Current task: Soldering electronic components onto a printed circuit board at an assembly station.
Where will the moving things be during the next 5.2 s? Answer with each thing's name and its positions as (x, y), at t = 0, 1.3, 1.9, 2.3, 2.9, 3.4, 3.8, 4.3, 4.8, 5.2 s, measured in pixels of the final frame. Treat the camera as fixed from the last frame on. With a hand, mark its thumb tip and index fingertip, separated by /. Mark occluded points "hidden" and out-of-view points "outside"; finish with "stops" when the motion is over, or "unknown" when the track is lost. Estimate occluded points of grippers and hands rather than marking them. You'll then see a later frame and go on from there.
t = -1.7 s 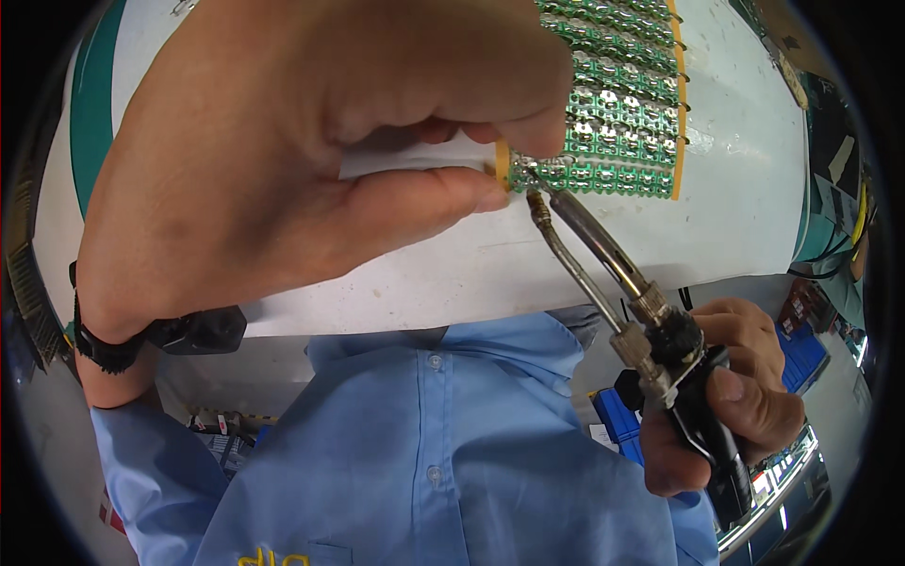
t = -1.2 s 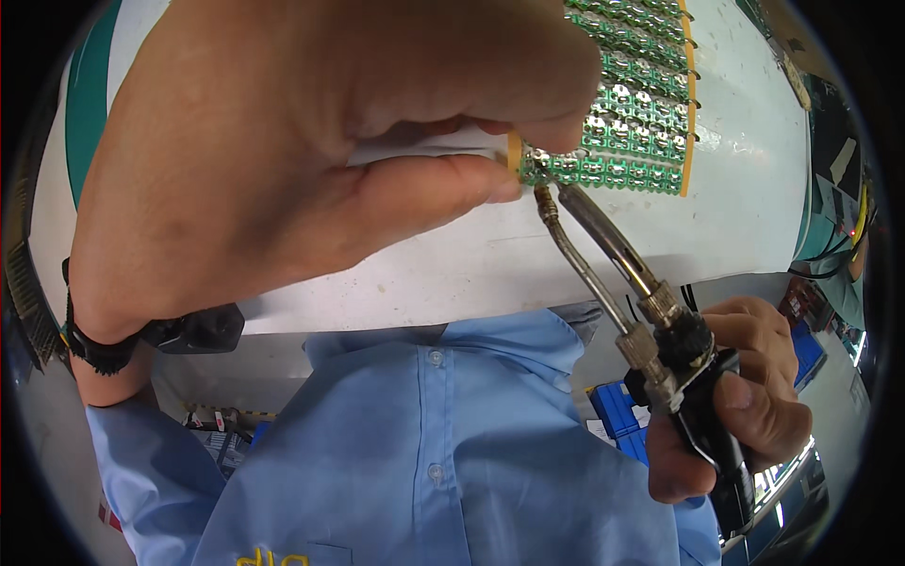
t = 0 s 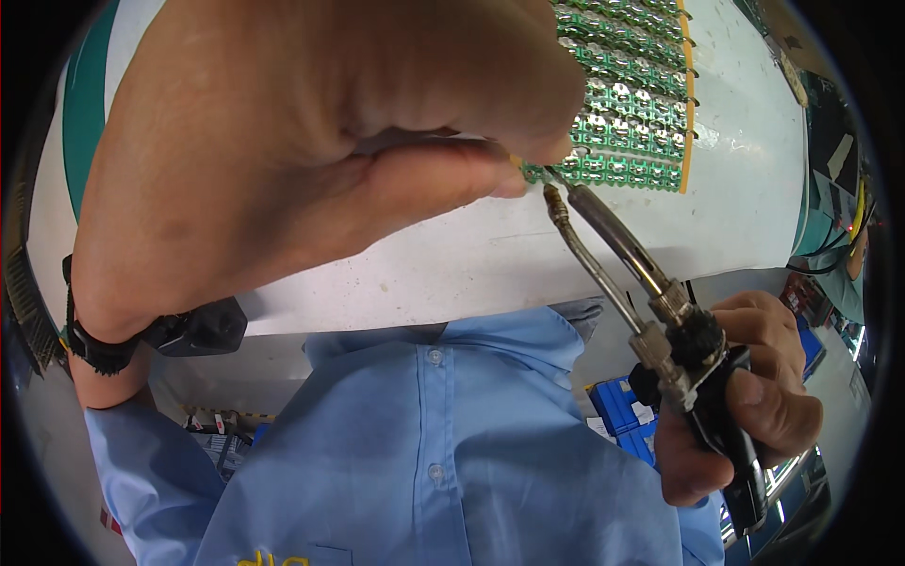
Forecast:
soldering iron with solder feed tube: (677, 317) (813, 212) (807, 218) (814, 222) (828, 239) (761, 305) (731, 257) (807, 306) (760, 325) (688, 330)
small metal component: hidden hidden hidden outside (337, 93) (605, 369) (629, 340) hidden hidden hidden
left hand: (504, 185)/(559, 150) (502, 217)/(552, 154) (494, 195)/(508, 129) (177, 13)/outside (355, 5)/(338, 19) (540, 376)/(560, 348) (566, 352)/(578, 333) unknown
right hand: (675, 501)/(748, 379) (813, 400)/(844, 264) (816, 350)/(828, 214) (806, 339)/(832, 214) (637, 399)/(806, 337) (582, 365)/(750, 424) (607, 414)/(667, 332) (724, 451)/(818, 344) (726, 499)/(784, 375) (662, 488)/(720, 378)

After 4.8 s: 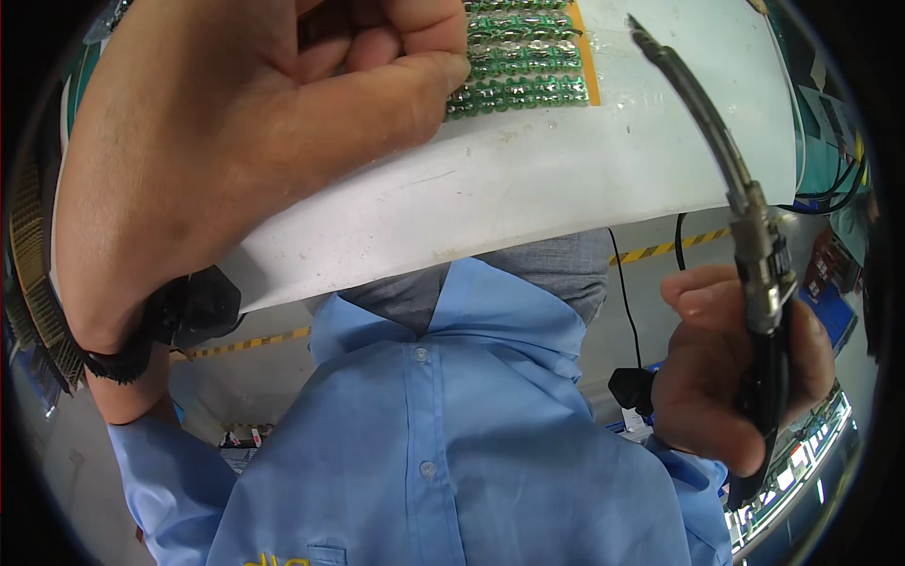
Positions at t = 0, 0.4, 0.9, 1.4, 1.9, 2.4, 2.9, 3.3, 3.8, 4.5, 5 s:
soldering iron with solder feed tube: (756, 252) (649, 263) (634, 247) (641, 246) (643, 241) (655, 246) (656, 243) (658, 240) (658, 254) (830, 159) hidden
right hand: (738, 494)/(800, 313) (640, 476)/(701, 319) (617, 473)/(687, 309) (617, 452)/(698, 296) (643, 460)/(707, 307) (663, 467)/(724, 314) (661, 455)/(730, 312) (671, 450)/(734, 310) (662, 450)/(724, 315) (846, 266)/(860, 201) unknown

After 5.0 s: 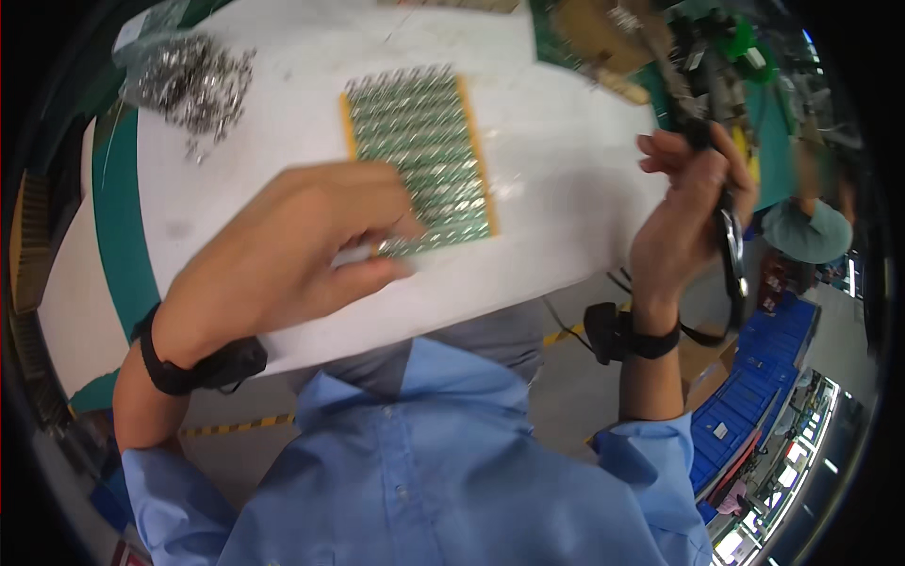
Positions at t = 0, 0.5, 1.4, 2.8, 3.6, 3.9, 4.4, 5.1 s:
soldering iron with solder feed tube: (696, 130) (643, 189) (639, 188) (548, 259) (551, 322) (528, 309) stops
small metal component: hidden hidden hidden (461, 299) hidden hidden hidden (430, 240)
left hand: (395, 263)/(403, 236) (382, 275)/(393, 230) (248, 145)/(249, 128) (422, 301)/(413, 282) (435, 242)/(436, 231) (452, 239)/(454, 224) (456, 245)/(459, 231) (421, 265)/(427, 246)
right hand: (708, 155)/(712, 132) (653, 256)/(661, 186) (649, 253)/(655, 186) (480, 335)/(534, 286) (587, 446)/(596, 338) (550, 428)/(567, 323) (557, 432)/(567, 324) (541, 433)/(562, 331)

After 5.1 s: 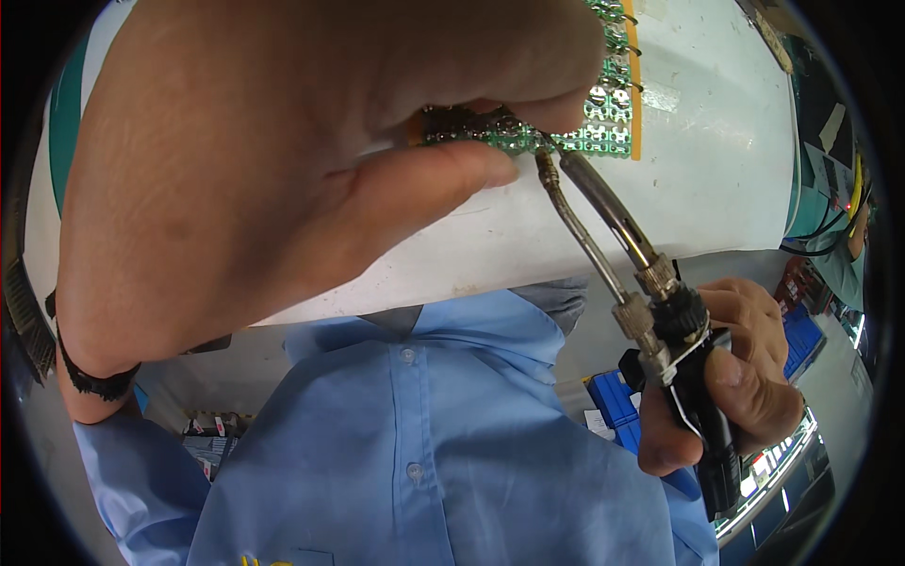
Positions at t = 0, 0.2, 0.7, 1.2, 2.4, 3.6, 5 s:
soldering iron with solder feed tube: (667, 301) (671, 300) (668, 302) (707, 331) (829, 183) (730, 283) (793, 299)
small metal component: hidden hidden hidden hidden outside (588, 305) hidden
left hand: (512, 180)/(536, 145) (502, 174)/(524, 140) (492, 162)/(515, 119) (495, 169)/(537, 112) unknown
right hand: (632, 492)/(710, 359) (633, 488)/(712, 359) (633, 488)/(713, 362) (692, 494)/(756, 389) (816, 313)/(840, 204) (575, 316)/(680, 380) (734, 455)/(805, 343)

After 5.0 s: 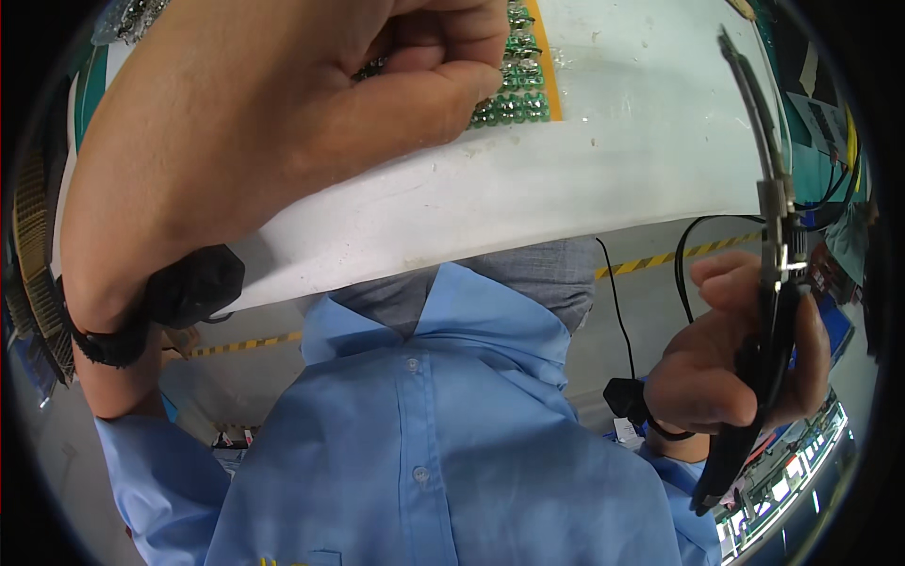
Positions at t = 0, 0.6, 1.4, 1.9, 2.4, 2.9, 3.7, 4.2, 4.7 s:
soldering iron with solder feed tube: (781, 248) (659, 283) (627, 249) (627, 251) (635, 258) (633, 255) (775, 197) (757, 150) (775, 125)
right hand: (729, 441)/(805, 300) (651, 493)/(724, 332) (610, 448)/(675, 300) (608, 453)/(671, 301) (643, 467)/(693, 312) (617, 448)/(677, 309) (804, 357)/(816, 220) (806, 316)/(804, 182) (800, 269)/(806, 123)

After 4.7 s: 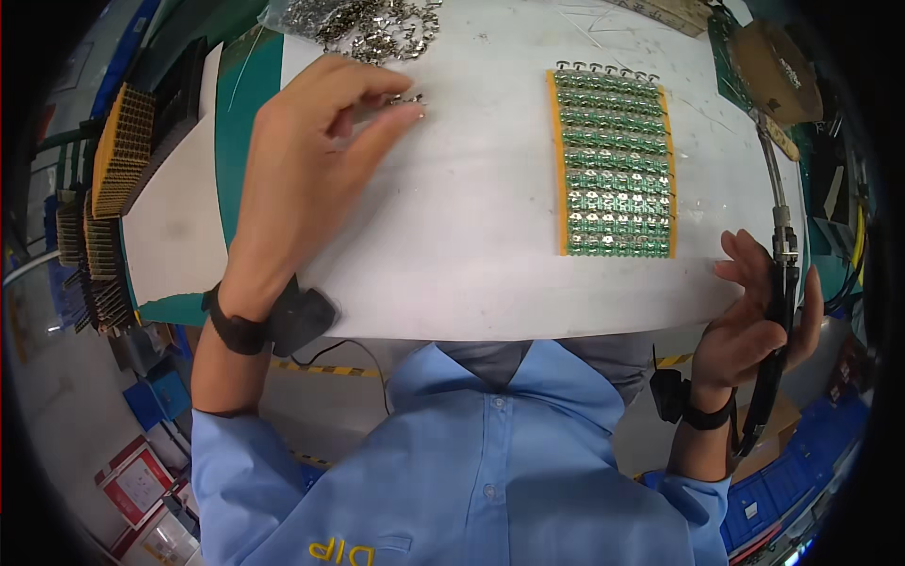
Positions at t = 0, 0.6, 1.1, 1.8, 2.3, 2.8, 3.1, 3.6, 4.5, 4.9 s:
soldering iron with solder feed tube: (785, 262) (776, 266) (783, 273) (726, 305) (765, 309) (762, 361) (742, 370) (702, 341) stops
small metal component: hidden (421, 83) (520, 164) (657, 332) hidden hidden hidden hidden (641, 240) (641, 240)
left hand: (399, 112)/(392, 92) (405, 96)/(406, 83) (455, 140)/(445, 124) (639, 338)/(628, 334) unknown
right hand: (785, 344)/(808, 254) (778, 345)/(795, 264) (766, 376)/(793, 277) (636, 352)/(701, 347) (718, 385)/(767, 336) (741, 489)/(786, 389) (721, 496)/(768, 408) (698, 440)/(734, 369) (693, 456)/(721, 366) (694, 455)/(724, 363)

